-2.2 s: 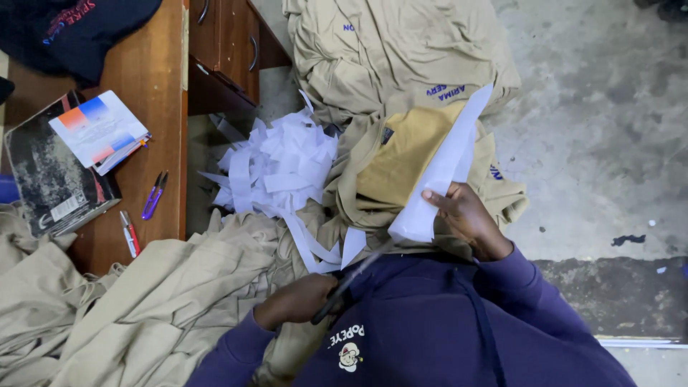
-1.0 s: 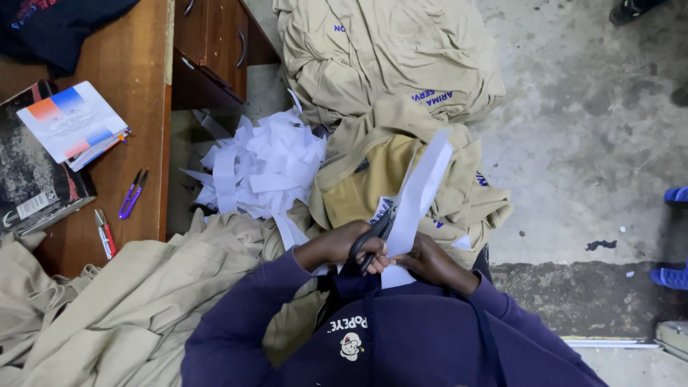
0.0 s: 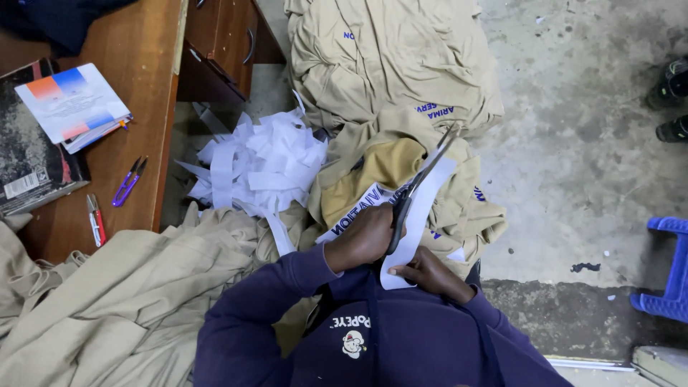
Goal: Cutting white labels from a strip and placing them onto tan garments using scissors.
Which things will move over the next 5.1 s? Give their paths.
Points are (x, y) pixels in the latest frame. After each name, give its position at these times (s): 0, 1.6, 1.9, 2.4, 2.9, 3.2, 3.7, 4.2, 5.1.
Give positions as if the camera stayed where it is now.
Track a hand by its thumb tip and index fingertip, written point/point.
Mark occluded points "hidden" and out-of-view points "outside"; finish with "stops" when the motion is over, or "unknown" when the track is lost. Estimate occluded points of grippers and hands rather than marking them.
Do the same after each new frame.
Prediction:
large black-handled scissors: (409, 195) (390, 79) (223, 123) (323, 201) (354, 206) (359, 284) (363, 254) (379, 250) (376, 245)
tan shirt with yellowish inside: (378, 177) (394, 190) (429, 151) (390, 189) (414, 189) (404, 186) (388, 181) (387, 185) (396, 183)
long white backing label with blue lettering: (371, 206) (428, 151) (442, 147) (393, 194) (419, 173) (432, 168) (437, 178) (439, 199) (447, 204)
left hand: (409, 222)/(394, 226) (415, 105)/(417, 90) (309, 124)/(338, 128) (369, 221)/(363, 209) (377, 233)/(365, 220) (362, 301)/(356, 293) (350, 282)/(347, 269) (353, 281)/(348, 272) (350, 268)/(343, 259)
right hand: (384, 267)/(400, 277) (453, 222)/(443, 196) (546, 96)/(572, 82) (429, 146)/(428, 137) (371, 238)/(378, 217) (420, 204)/(415, 212) (418, 220)/(414, 227) (396, 249)/(402, 235) (425, 232)/(427, 229)

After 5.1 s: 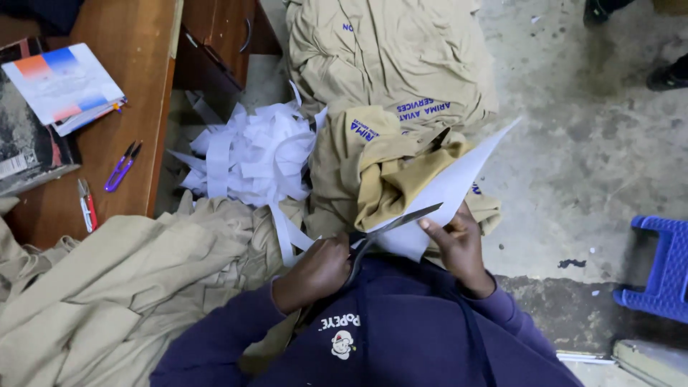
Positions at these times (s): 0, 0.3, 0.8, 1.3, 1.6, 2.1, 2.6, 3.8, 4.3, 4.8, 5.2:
large black-handled scissors: (374, 234) (375, 241) (385, 228) (379, 219) (385, 231) (384, 232) (379, 211) (346, 137) (310, 132) (284, 92) (342, 85)
tan shirt with yellowish inside: (396, 172) (394, 175) (393, 169) (396, 168) (396, 169) (400, 174) (393, 175) (403, 182) (389, 178) (419, 146) (397, 98)
long white backing label with blue lettering: (446, 193) (451, 190) (438, 205) (435, 213) (433, 221) (422, 227) (393, 207) (371, 221) (386, 183) hidden hidden
left hand: (348, 257)/(341, 248) (361, 269)/(352, 271) (377, 256)/(364, 260) (355, 249)/(347, 231) (352, 260)/(347, 250) (353, 254)/(347, 247) (355, 243)/(350, 237) (360, 151)/(356, 144) (346, 173)/(345, 164) (342, 138)/(339, 125) (370, 139)/(337, 85)
right hand: (424, 221)/(425, 218) (413, 239)/(417, 236) (385, 261)/(385, 259) (445, 222)/(447, 213) (422, 241)/(433, 220) (408, 254)/(413, 241) (390, 248)/(394, 213) (385, 201)/(386, 192) (381, 182)/(387, 141) (392, 188)/(426, 110) (373, 152)/(369, 126)

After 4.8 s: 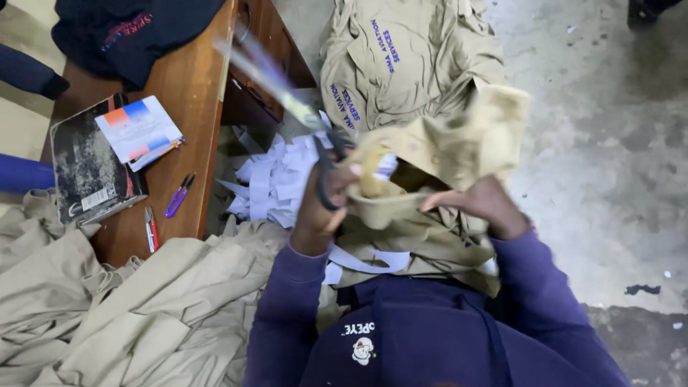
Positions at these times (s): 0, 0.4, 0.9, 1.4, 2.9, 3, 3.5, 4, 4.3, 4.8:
large black-handled scissors: (312, 120) (366, 110) (265, 287) (275, 212) (423, 201) (405, 188) (324, 156) (354, 156) (375, 155) (422, 181)
tan shirt with yellowish inside: (435, 161) (417, 119) (327, 293) (322, 264) stops
tan embroidered shirt: hidden (420, 213) (420, 213) (426, 197) (443, 212) (435, 209) (416, 210) (430, 229) (433, 230) (438, 211)
white backing label with blue logo: hidden hidden hidden hidden (489, 263) (490, 242) (450, 227) (449, 158) (471, 166) (447, 192)
left hand: (364, 158)/(362, 146) (393, 158)/(362, 110) (271, 314)/(300, 266) (303, 268)/(295, 260) (437, 268)/(451, 239) (412, 246)/(422, 213) (352, 197)/(359, 163) (403, 182)/(398, 189) (408, 174)/(401, 174) (423, 209)/(412, 195)
right hand: (419, 204)/(450, 127) (400, 169)/(396, 145) (391, 208)/(381, 199) (465, 210)/(477, 189) (424, 213)/(422, 211) (429, 207)/(427, 204) (450, 194)/(456, 191) (472, 145)/(471, 149) (502, 157)/(494, 164) (446, 201)/(437, 197)

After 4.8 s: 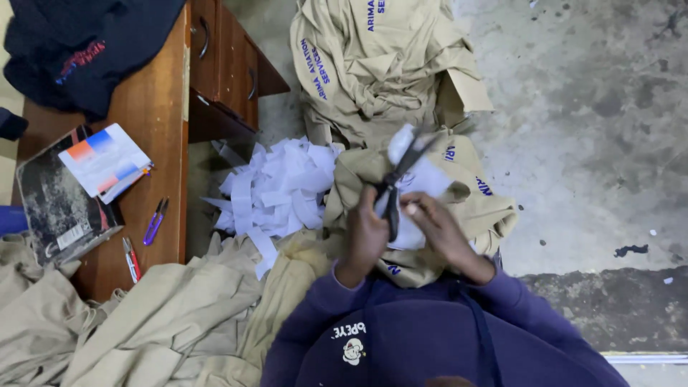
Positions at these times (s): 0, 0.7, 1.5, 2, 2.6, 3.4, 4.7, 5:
large black-handled scissors: (391, 181) (410, 222) (380, 260) (387, 251) (390, 248) (380, 217) (325, 176) (334, 176)
tan embroidered shirt: (409, 210) (390, 201) (384, 200) (385, 194) (384, 187) (378, 190) (399, 210) (409, 217)
white backing label with blue logo: (417, 188) (457, 184) (457, 195) (461, 209) (455, 223) (419, 224) (399, 197) (407, 178)
left hand: (395, 208)/(384, 196) (421, 255)/(414, 245) (373, 292)/(365, 289) (374, 283)/(365, 282) (385, 281)/(372, 275) (377, 246)/(367, 251) (368, 208)/(361, 206) (364, 215)/(352, 197)
right hand: (416, 198)/(408, 194) (449, 195)/(444, 207) (453, 200)/(438, 198) (450, 221)/(446, 201) (438, 251)/(448, 276) (418, 257)/(414, 246) (434, 210)/(443, 204) (457, 174)/(453, 162)

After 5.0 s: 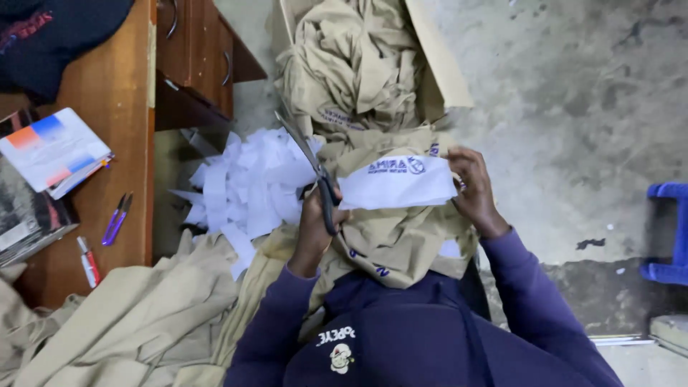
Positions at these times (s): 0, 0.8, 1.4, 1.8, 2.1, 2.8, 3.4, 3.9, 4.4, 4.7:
large black-handled scissors: (320, 175) (339, 128) (383, 255) (388, 254) (385, 238) (368, 246) (363, 256) (359, 242) (353, 237) (359, 247)
tan embroidered shirt: (398, 220) (358, 154) (356, 176) (359, 175) (357, 176) (360, 171) (364, 172) stops
white backing label with blue logo: (396, 180) (434, 156) (426, 152) (430, 155) (415, 174) (403, 198) (405, 198) (386, 222) (372, 225) (365, 232)
left hand: (351, 217)/(339, 197) (348, 154)/(316, 129) (381, 290)/(372, 283) (382, 283)/(373, 280) (382, 268)/(371, 264) (354, 276)/(346, 268) (367, 285)/(354, 297) (364, 267)/(351, 279) (342, 257)/(328, 256) (348, 275)/(341, 281)
right hand: (445, 176)/(442, 165) (467, 181)/(476, 185) (438, 181)/(424, 183) (446, 184)/(432, 183) (417, 213)/(408, 217) (401, 226)/(405, 236) (396, 239)/(396, 251) (379, 264)/(384, 266) (391, 221)/(387, 212) (379, 240)/(375, 235)

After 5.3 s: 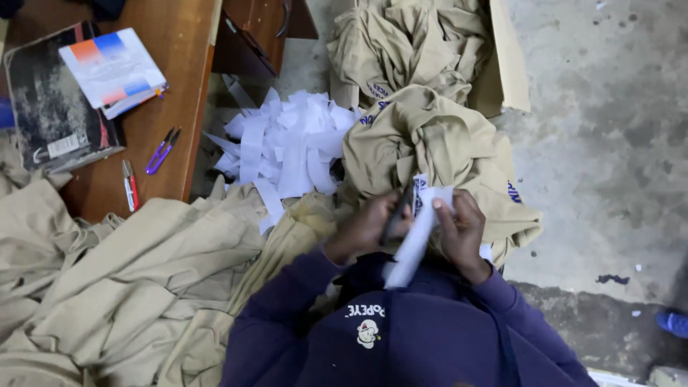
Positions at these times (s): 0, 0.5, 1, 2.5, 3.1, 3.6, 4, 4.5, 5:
large black-handled scissors: (402, 204) (304, 143) (402, 137) (390, 159) (360, 149) (391, 171) (403, 163) (427, 171) (381, 160)
tan embroidered shirt: (419, 151) (412, 164) (435, 172) (489, 192) (452, 201) (437, 199) (446, 178) (431, 174) (438, 185)
white backing label with blue logo: (419, 197) (416, 210) hidden hidden (518, 209) (488, 205) (507, 161) (503, 159) hidden
white embossed backing sheet: hidden hidden hidden hidden (503, 155) (481, 144) (474, 103) (464, 117) (462, 196)
left hand: (412, 223)/(411, 212) (305, 163)/(303, 157) (409, 189)/(390, 143) (413, 207)/(425, 197) (387, 150)/(370, 141) (406, 177)/(398, 163) (425, 202)/(421, 187) (434, 213)/(432, 203) (403, 183)/(398, 182)
right hand: (444, 204)/(446, 208) (437, 151)/(464, 135) (435, 192)/(429, 176) (456, 203)/(451, 191) (575, 141)/(586, 133) (576, 108)/(568, 95) (459, 142)/(456, 138) (466, 112)/(463, 126) (444, 236)/(438, 220)

